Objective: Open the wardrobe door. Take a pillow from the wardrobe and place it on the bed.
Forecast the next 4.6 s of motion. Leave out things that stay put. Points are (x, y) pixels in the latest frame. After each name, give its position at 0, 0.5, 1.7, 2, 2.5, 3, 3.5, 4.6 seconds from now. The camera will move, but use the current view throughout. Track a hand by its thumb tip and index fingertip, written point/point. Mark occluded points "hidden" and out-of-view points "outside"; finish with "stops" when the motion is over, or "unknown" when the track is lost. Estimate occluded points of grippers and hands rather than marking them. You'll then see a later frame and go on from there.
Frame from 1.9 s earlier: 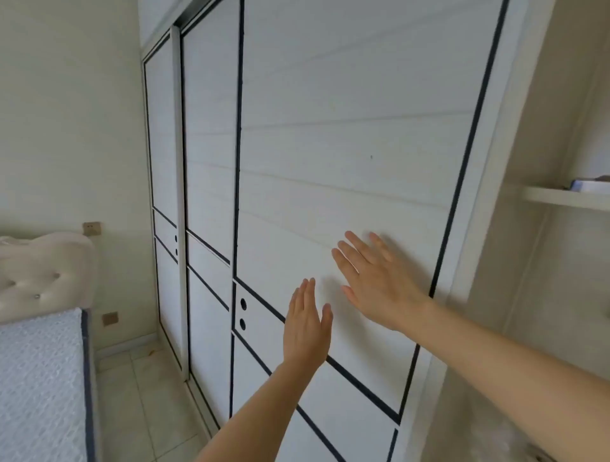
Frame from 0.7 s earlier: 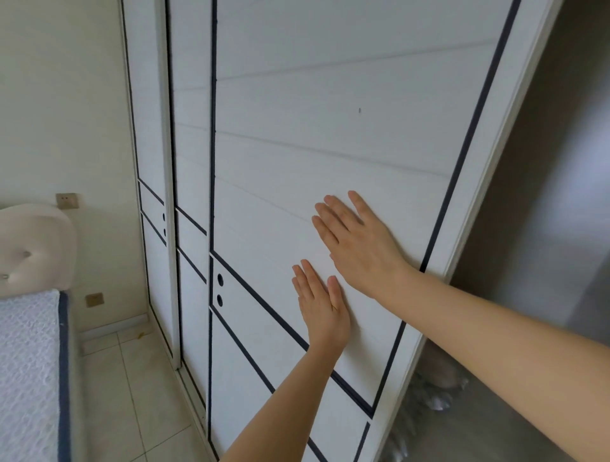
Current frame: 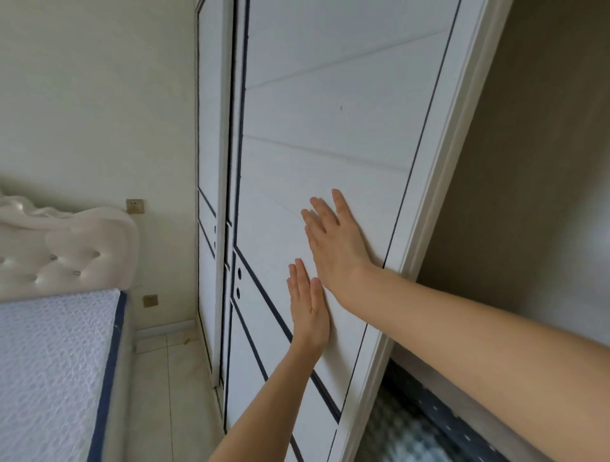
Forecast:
white sliding wardrobe door with black trim: (319, 200) (285, 183) (254, 189) stops
pale pink pillow with grey quilted panel: (448, 405) (448, 405) (448, 405) (448, 405) (448, 405) (448, 405) (470, 365) (513, 270)
left hand: (314, 277)/(296, 259) (282, 246)/(271, 233) (254, 227)/(258, 219) (251, 242)/(258, 231) (353, 337)/(362, 324) (395, 353)/(397, 326) (439, 296)/(439, 296) (407, 264)/(404, 271)
right hand: (312, 262)/(302, 215) (283, 238)/(273, 201) (247, 210)/(247, 191) (277, 234)/(275, 219) (379, 333)/(388, 316) (405, 363)/(419, 339) (463, 317)/(465, 306) outside

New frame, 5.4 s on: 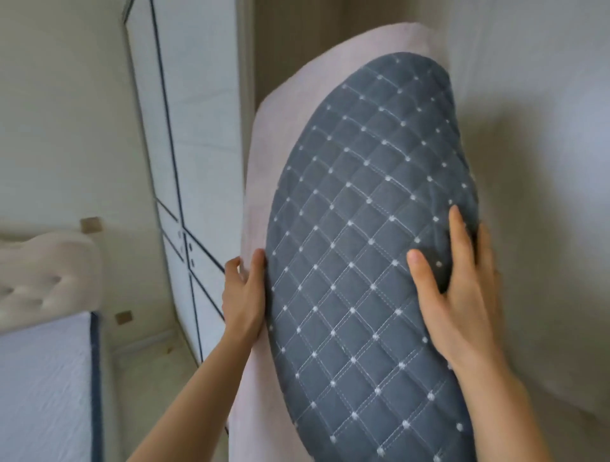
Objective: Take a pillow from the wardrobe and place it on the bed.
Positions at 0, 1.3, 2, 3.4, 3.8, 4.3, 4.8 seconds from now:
pale pink pillow with grey quilted panel: (348, 276) outside (11, 356) (3, 355) (13, 392) (15, 394) (29, 389)
left hand: (256, 250)/(245, 257) outside outside outside (10, 375)/outside outside (5, 379)/(5, 415)
right hand: (414, 256)/(457, 204) (2, 366)/(63, 301) (49, 319)/(88, 300) (51, 313)/(60, 333) (49, 334)/(57, 347) outside outside

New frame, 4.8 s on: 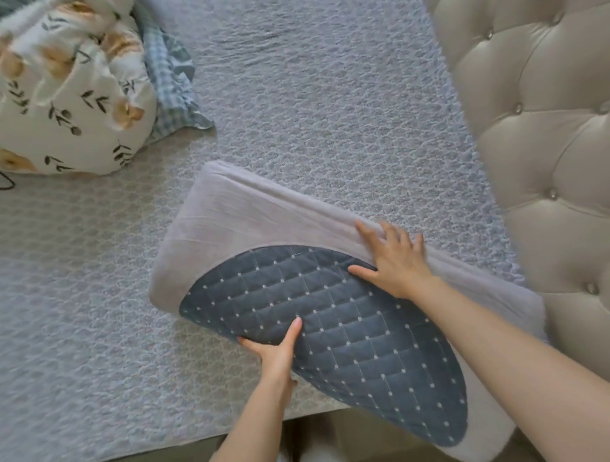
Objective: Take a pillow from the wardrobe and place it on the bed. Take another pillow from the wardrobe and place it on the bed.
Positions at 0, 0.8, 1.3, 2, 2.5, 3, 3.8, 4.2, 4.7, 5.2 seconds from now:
pale pink pillow with grey quilted panel: (343, 305) (423, 238) (398, 202) (395, 191) (406, 180) stops
left hand: (302, 320)/(240, 335) (406, 271)/(348, 257) (398, 230)/(351, 215) (385, 268)/(367, 239) (300, 323)/(305, 312) outside outside unknown
right hand: (349, 264)/(359, 219) (483, 213)/(514, 189) (475, 181)/(495, 149) (482, 232)/(504, 204) (374, 292)/(372, 260) outside outside unknown

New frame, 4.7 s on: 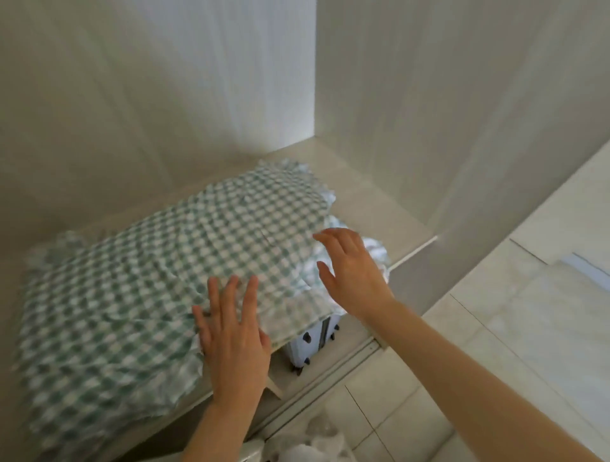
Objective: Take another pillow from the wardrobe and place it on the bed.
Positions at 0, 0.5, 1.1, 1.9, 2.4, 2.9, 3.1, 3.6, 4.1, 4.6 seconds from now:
floral pillow with green gingham back and frill: (181, 291) (208, 265) (229, 243) (268, 192) (285, 234) (299, 248) (323, 260) (400, 278) (418, 301) outside
left hand: (260, 339)/(251, 281) (246, 325)/(225, 272) (225, 291)/(230, 254) (261, 149)/(225, 131) (260, 251)/(239, 235) (249, 279)/(232, 269) (250, 299)/(195, 321) (341, 310)/(303, 359) (424, 354)/(406, 413) unknown
right hand: (322, 264)/(321, 238) (276, 287)/(262, 248) (282, 246)/(270, 220) (286, 154)/(274, 153) (286, 200)/(283, 189) (281, 192)/(290, 189) (299, 210)/(301, 196) (355, 234)/(348, 213) (372, 220)/(356, 220) (397, 346)/(357, 353)

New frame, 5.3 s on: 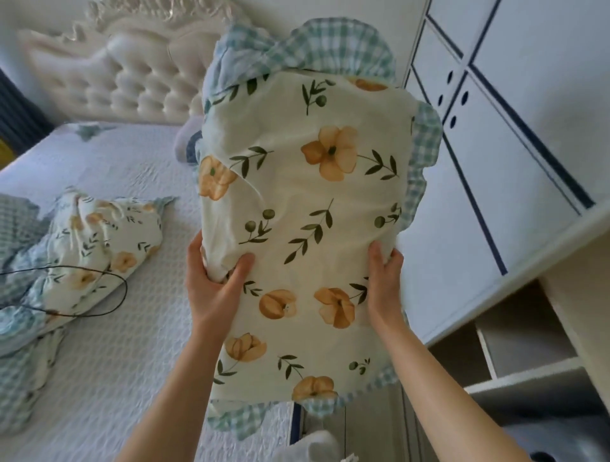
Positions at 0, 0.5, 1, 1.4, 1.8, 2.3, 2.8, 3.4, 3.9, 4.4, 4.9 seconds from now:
floral pillow with green gingham back and frill: (310, 233) (295, 208) (300, 178) (285, 162) (273, 149) (273, 130) (253, 130) (256, 140) (249, 134) stops
left hand: (249, 255)/(210, 229) (260, 179)/(239, 166) (303, 148)/(295, 124) (303, 135)/(304, 114) (284, 121)/(285, 104) (271, 102)/(272, 89) (245, 99)/(236, 92) (257, 123)/(249, 144) (247, 114)/(235, 132) (255, 114)/(239, 133) (263, 118)/(254, 124)
right hand: (376, 240)/(384, 238) (336, 187)/(349, 196) (341, 131)/(350, 112) (322, 128)/(316, 103) (306, 122)/(301, 106) (288, 97)/(290, 96) (269, 100)/(269, 103) (265, 106)/(265, 109) (256, 98)/(255, 97) (261, 105)/(258, 99) (267, 100)/(260, 99)

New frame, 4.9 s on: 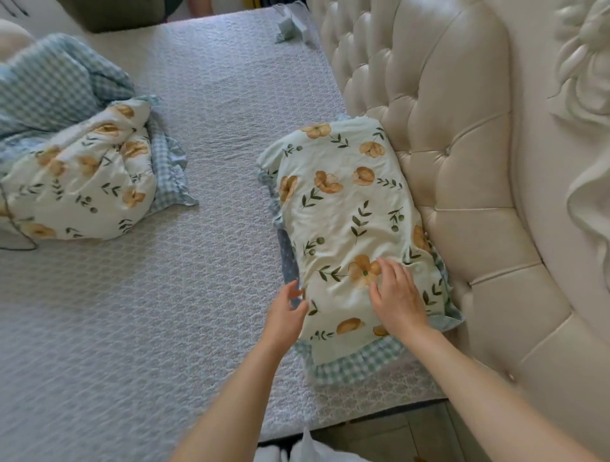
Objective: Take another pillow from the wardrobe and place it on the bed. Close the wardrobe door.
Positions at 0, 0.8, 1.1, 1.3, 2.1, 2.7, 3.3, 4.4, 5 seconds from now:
left hand: (308, 298)/(297, 281) outside outside outside unknown
right hand: (373, 281)/(380, 258) outside outside outside unknown

